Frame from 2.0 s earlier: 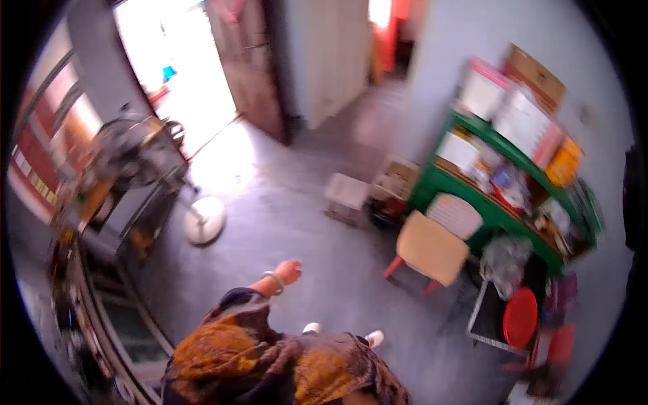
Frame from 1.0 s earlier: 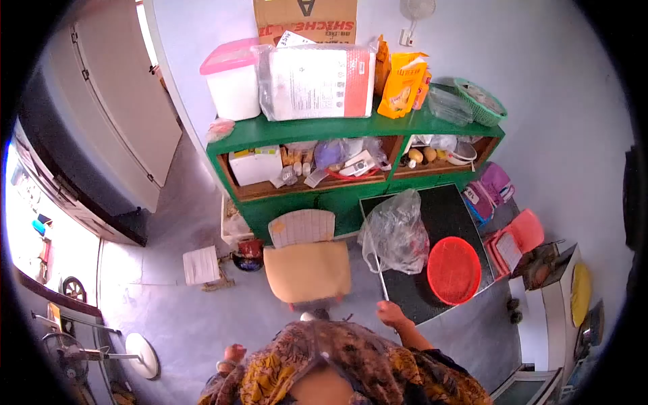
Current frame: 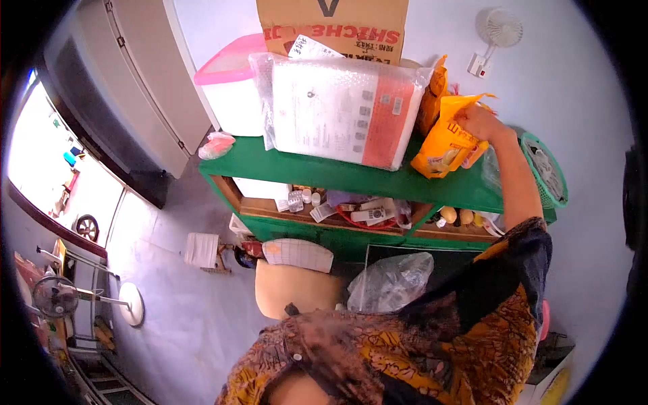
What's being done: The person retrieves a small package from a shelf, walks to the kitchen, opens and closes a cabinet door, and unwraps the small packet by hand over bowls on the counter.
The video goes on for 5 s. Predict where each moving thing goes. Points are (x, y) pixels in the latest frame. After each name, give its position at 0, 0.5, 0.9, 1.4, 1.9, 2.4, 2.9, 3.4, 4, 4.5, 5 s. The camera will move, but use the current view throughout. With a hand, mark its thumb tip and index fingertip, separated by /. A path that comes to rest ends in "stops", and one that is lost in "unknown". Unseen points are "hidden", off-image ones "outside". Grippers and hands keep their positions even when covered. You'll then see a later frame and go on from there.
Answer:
orange corn porridge bag: (449, 139) (449, 142) (455, 149) (460, 158) (461, 146) stops
white sachet with orange print: hidden hidden hidden hidden hidden (496, 108) (525, 101) (446, 185) (328, 224) (321, 230) (315, 243)
left hand: (252, 347)/(250, 344) (257, 354)/(253, 350) (263, 355)/(258, 352) (257, 332)/(253, 328) (312, 271)/(311, 258) (326, 272)/(325, 262) (311, 285)/(309, 274) (303, 279)/(304, 271) (322, 228)/(331, 213) (311, 239)/(313, 217) (296, 235)/(306, 231)
right hand: (460, 123)/(460, 121) (456, 152)/(457, 149) (455, 148)/(454, 144) (464, 152)/(460, 144) (470, 140)/(458, 128) (501, 113)/(495, 108) (534, 115)/(533, 104) (464, 189)/(462, 174) (360, 227)/(356, 197) (346, 225)/(346, 221) (337, 230)/(332, 222)

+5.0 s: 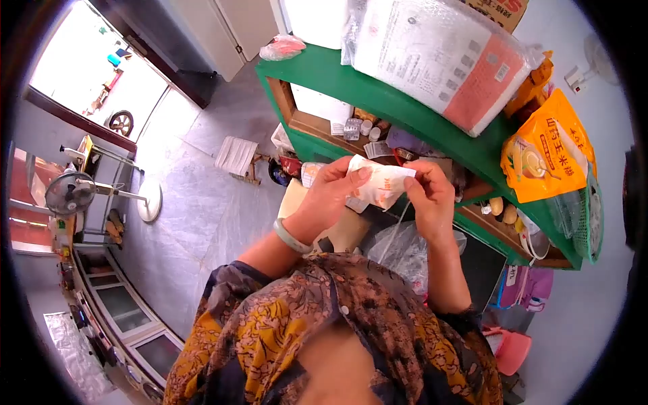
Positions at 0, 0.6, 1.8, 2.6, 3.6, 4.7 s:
white sachet with orange print: (380, 183) (364, 181) (232, 219) (206, 273) (119, 216) (126, 98)
left hand: (361, 167)/(373, 165) (349, 180)/(355, 178) (213, 225)/(222, 233) (193, 280)/(205, 282) (113, 213)/(123, 206) (124, 97)/(128, 96)
right hand: (409, 177)/(407, 166) (373, 190)/(369, 191) (253, 223)/(254, 229) (225, 274)/(229, 277) (122, 218)/(124, 218) (217, 146)/(219, 150)

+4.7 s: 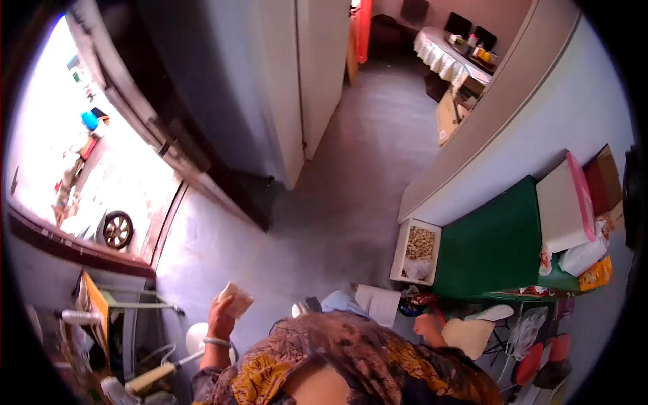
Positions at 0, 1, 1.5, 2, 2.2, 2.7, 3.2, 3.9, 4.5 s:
white sachet with orange print: (236, 300) (348, 112) (368, 82) (399, 63) (409, 57) (500, 75) (511, 93) (525, 108) (531, 123)
left hand: (231, 298)/(235, 290) (304, 144)/(301, 149) (369, 83)/(369, 83) (382, 78)/(380, 79) (413, 58)/(411, 60) (499, 71)/(500, 73) (511, 87)/(513, 93) (525, 103)/(524, 106) (531, 120)/(529, 121)
right hand: (413, 325)/(416, 327) (406, 181)/(406, 187) (414, 161)/(413, 165) (448, 116)/(447, 120) (452, 136)/(451, 139) (480, 138)/(479, 139) (515, 147)/(514, 148) (538, 161)/(537, 162) (547, 180)/(546, 182)

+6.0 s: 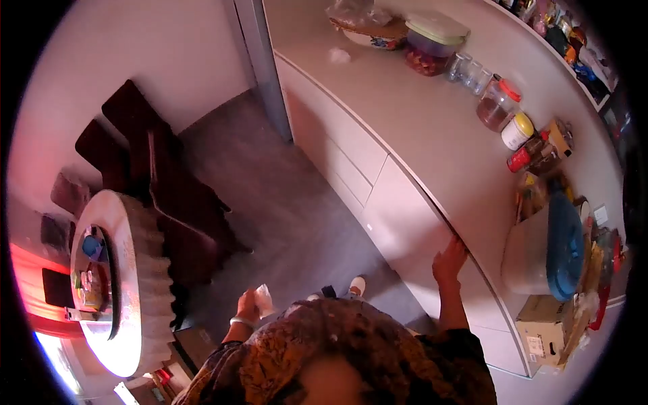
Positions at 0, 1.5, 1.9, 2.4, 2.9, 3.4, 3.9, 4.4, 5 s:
white sachet with orange print: (263, 301) (289, 258) (292, 250) (297, 249) (298, 251) (293, 259) (291, 268) (336, 302) (428, 285)
small clear yellow-orange packet: hidden hidden hidden hidden hidden hidden (395, 268) (388, 327) (428, 333)
white left-hinged cabinet door: (402, 218) (334, 211) (333, 208) (340, 204) (341, 202) (343, 207) (349, 206) (374, 219) (428, 223)
white right-hinged cabinet door: (466, 289) (464, 269) stops
left hand: (259, 294)/(260, 295) (282, 226)/(285, 229) (280, 220)/(284, 221) (284, 220)/(284, 222) (284, 222)/(287, 224) (283, 228)/(287, 230) (294, 238)/(293, 242) (359, 283)/(352, 275) (446, 278)/(447, 261)
right hand: (439, 255)/(456, 235) (435, 230)/(439, 225) (439, 225)/(444, 221) (435, 216)/(441, 213) (437, 210)/(444, 207) (440, 230)/(449, 224) (399, 276)/(399, 276) (394, 329)/(390, 333) (428, 336)/(425, 341)

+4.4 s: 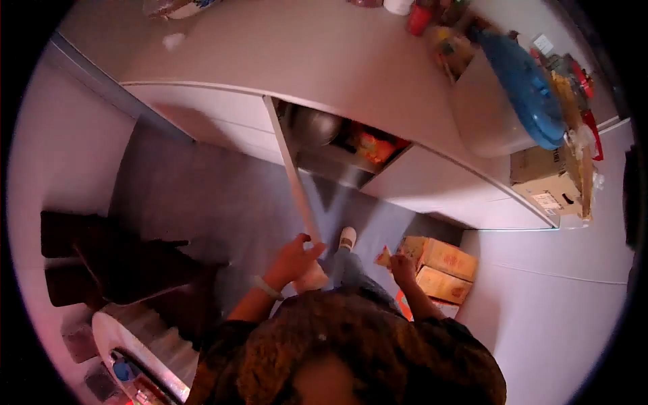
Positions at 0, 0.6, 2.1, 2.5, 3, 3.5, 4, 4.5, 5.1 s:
white sachet with orange print: (311, 277) (392, 205) (325, 394) outside outside outside outside outside outside
small clear yellow-orange packet: (385, 258) (427, 241) (306, 328) outside outside outside outside outside outside
white left-hinged cabinet door: (293, 172) (371, 128) (346, 249) hidden hidden hidden hidden hidden hidden
left hand: (319, 246)/(310, 240) (407, 187)/(398, 168) (308, 395)/(310, 387) outside outside outside outside outside outside
right hand: (392, 257)/(391, 263) (430, 246)/(430, 250) (302, 325)/(292, 319) outside outside outside outside outside outside

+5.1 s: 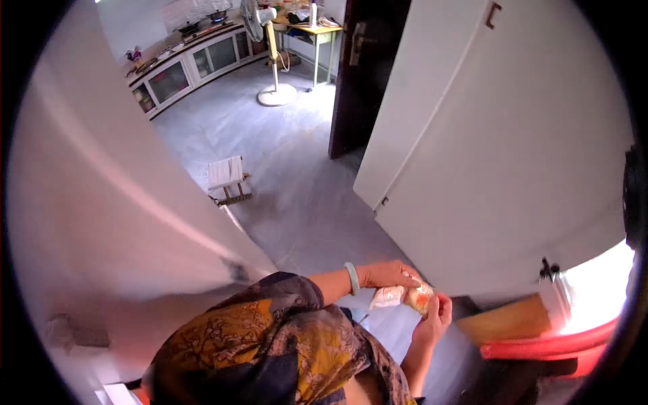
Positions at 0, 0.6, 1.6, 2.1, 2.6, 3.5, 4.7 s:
white sachet with orange print: (387, 297) (324, 167) (205, 119) (184, 97) (171, 82) (157, 72) (145, 63)
small clear yellow-orange packet: (419, 297) (342, 150) (251, 66) (233, 51) (218, 52) (188, 49) (151, 62)
left hand: (420, 281)/(423, 284) (325, 144)/(335, 152) (199, 116)/(204, 117) (199, 137)/(204, 139) (165, 81)/(170, 81) (156, 71)/(156, 74) (143, 62)/(143, 65)
right hand: (435, 294)/(435, 294) (351, 142)/(354, 143) (261, 57)/(263, 58) (233, 48)/(234, 49) (220, 49)/(220, 49) (189, 45)/(190, 46) (151, 59)/(152, 60)

